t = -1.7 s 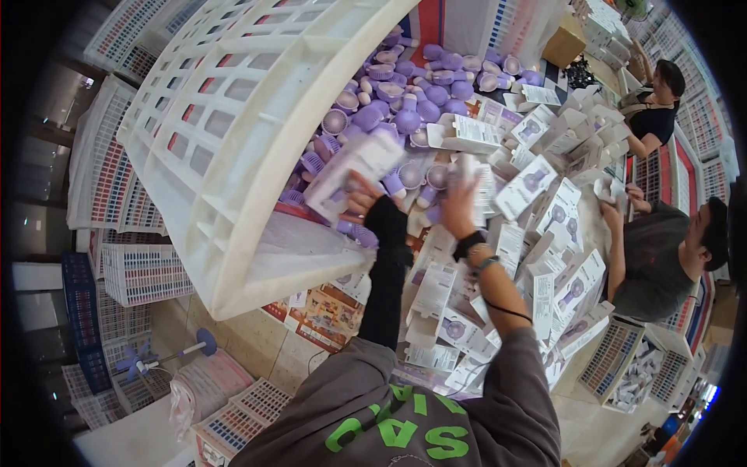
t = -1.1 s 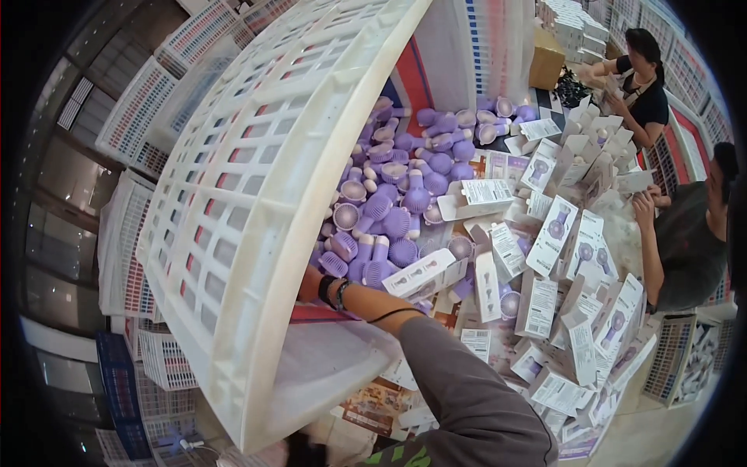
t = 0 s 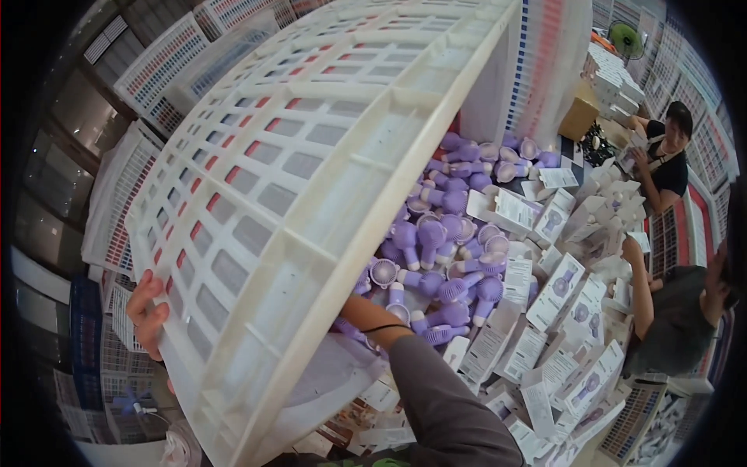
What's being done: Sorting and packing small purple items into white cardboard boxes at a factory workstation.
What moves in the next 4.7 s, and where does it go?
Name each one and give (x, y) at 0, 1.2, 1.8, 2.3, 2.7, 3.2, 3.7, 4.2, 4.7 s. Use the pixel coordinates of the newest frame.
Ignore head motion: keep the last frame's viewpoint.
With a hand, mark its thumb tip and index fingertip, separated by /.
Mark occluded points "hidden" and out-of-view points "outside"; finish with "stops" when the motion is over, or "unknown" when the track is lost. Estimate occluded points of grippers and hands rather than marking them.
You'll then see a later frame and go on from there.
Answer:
large white plastic crate: (309, 216) (312, 182) (313, 210) (325, 210) (297, 229) (314, 206) (298, 239) (295, 229) (305, 239)
bunch of purple mini fans: (432, 263) (442, 261) (447, 249) (488, 256) (461, 262) (471, 263) (482, 269) (469, 267) (473, 264)
left hand: (183, 344)/(162, 306) (152, 320)/(147, 288) (178, 365)/(161, 287) (204, 308)/(179, 278) (176, 363)/(165, 279) (193, 289)/(171, 270) (183, 320)/(168, 276) (182, 326)/(164, 280) (196, 294)/(172, 271)
right hand: (295, 291)/(285, 274) (293, 269)/(294, 261) (358, 263)/(355, 257) (476, 257)/(477, 250) (349, 296)/(331, 279) (381, 267)/(382, 264) (516, 242)/(516, 234) (379, 304)/(368, 286) (510, 241)/(510, 237)

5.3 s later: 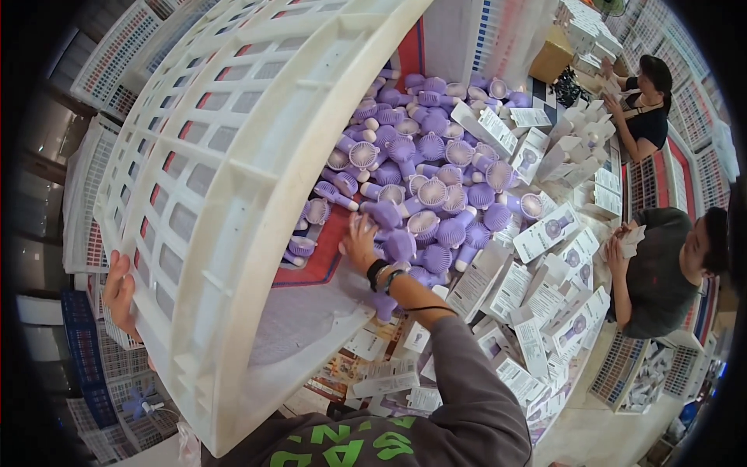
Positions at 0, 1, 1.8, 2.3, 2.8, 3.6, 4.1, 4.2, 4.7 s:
large white plastic crate: (245, 187) (248, 179) (260, 149) (265, 157) (271, 161) (270, 120) (284, 139) (279, 138) (271, 180)
bunch of purple mini fans: (414, 216) (416, 180) (394, 186) (421, 187) (442, 169) (422, 164) (457, 160) (468, 159) (437, 170)
left hand: (142, 297)/(122, 275) (153, 372)/(123, 288) (151, 348)/(125, 291) (148, 288)/(135, 267) (162, 329)/(140, 265) (155, 365)/(125, 290) (162, 318)/(142, 267) (160, 321)/(139, 264) (154, 354)/(130, 270)
right hand: (346, 246)/(348, 236) (276, 237)/(267, 217) (305, 230)/(303, 224) (379, 201)/(381, 183) (431, 157)/(433, 155) (351, 167)/(350, 154) (440, 147)/(459, 125) (467, 140)/(492, 125) (390, 179)/(395, 155)

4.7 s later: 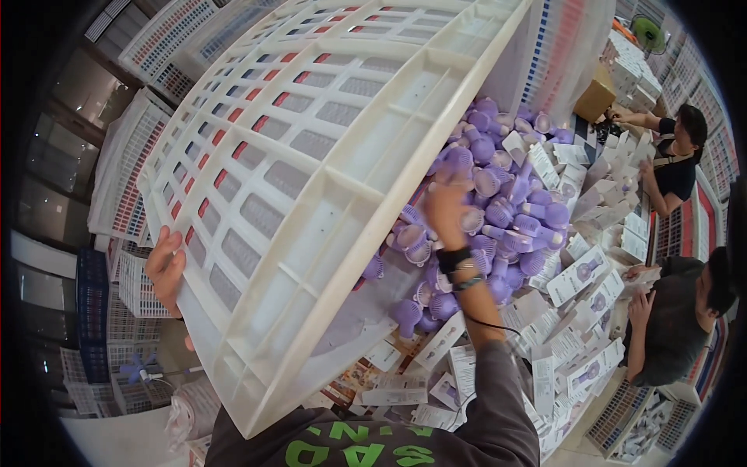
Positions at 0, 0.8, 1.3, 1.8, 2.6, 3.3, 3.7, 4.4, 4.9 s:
large white plastic crate: (321, 187) (319, 152) (326, 153) (333, 153) (325, 166) (289, 274) (318, 255) stops
white fan box with purple picture: hidden hidden hidden hidden (312, 408) (312, 408) (312, 408) (344, 362) outside
white fan box with text panel: hidden hidden hidden hidden (437, 420) (437, 420) (437, 420) (438, 419) (562, 375)
white cardboard fan box: (393, 392) (393, 392) (393, 392) (393, 392) (393, 392) (393, 392) (393, 392) (393, 392) (431, 428)
purple mini fan: (371, 266) (357, 239) (376, 243) (374, 222) (556, 227) hidden hidden hidden hidden
bunch of purple mini fans: (479, 198) (488, 221) stops
left hand: (183, 337)/(173, 252) (180, 286)/(167, 249) (193, 264)/(184, 244) (185, 293)/(172, 249) (200, 239)/(197, 230) (222, 377)/(143, 283) (311, 360)/(307, 343) (379, 317)/(389, 308) (445, 403)/(453, 407)
right hand: (432, 202)/(440, 179) (380, 264)/(375, 255) (374, 251)/(365, 245) (380, 250)/(371, 241) (542, 216)/(551, 207) (440, 463)/(446, 448) (409, 447)/(417, 430) (413, 438)/(433, 434) (549, 408)/(572, 395)

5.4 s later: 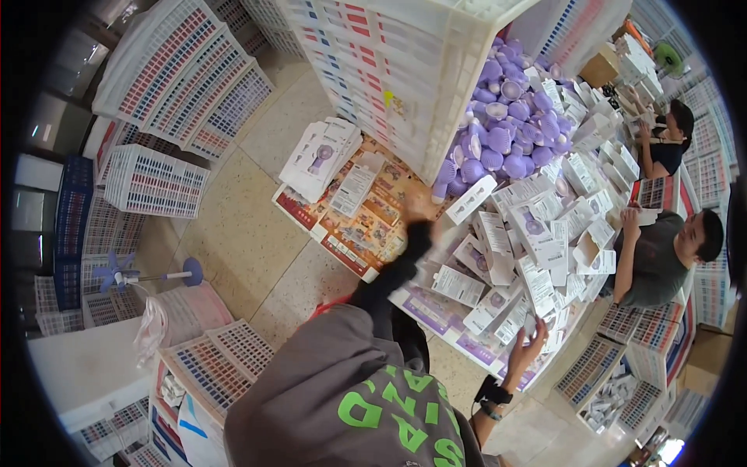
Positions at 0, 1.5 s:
left hand: (436, 218)/(419, 195) (325, 190)/(311, 171)
right hand: (522, 330)/(537, 317) (465, 332)/(474, 317)

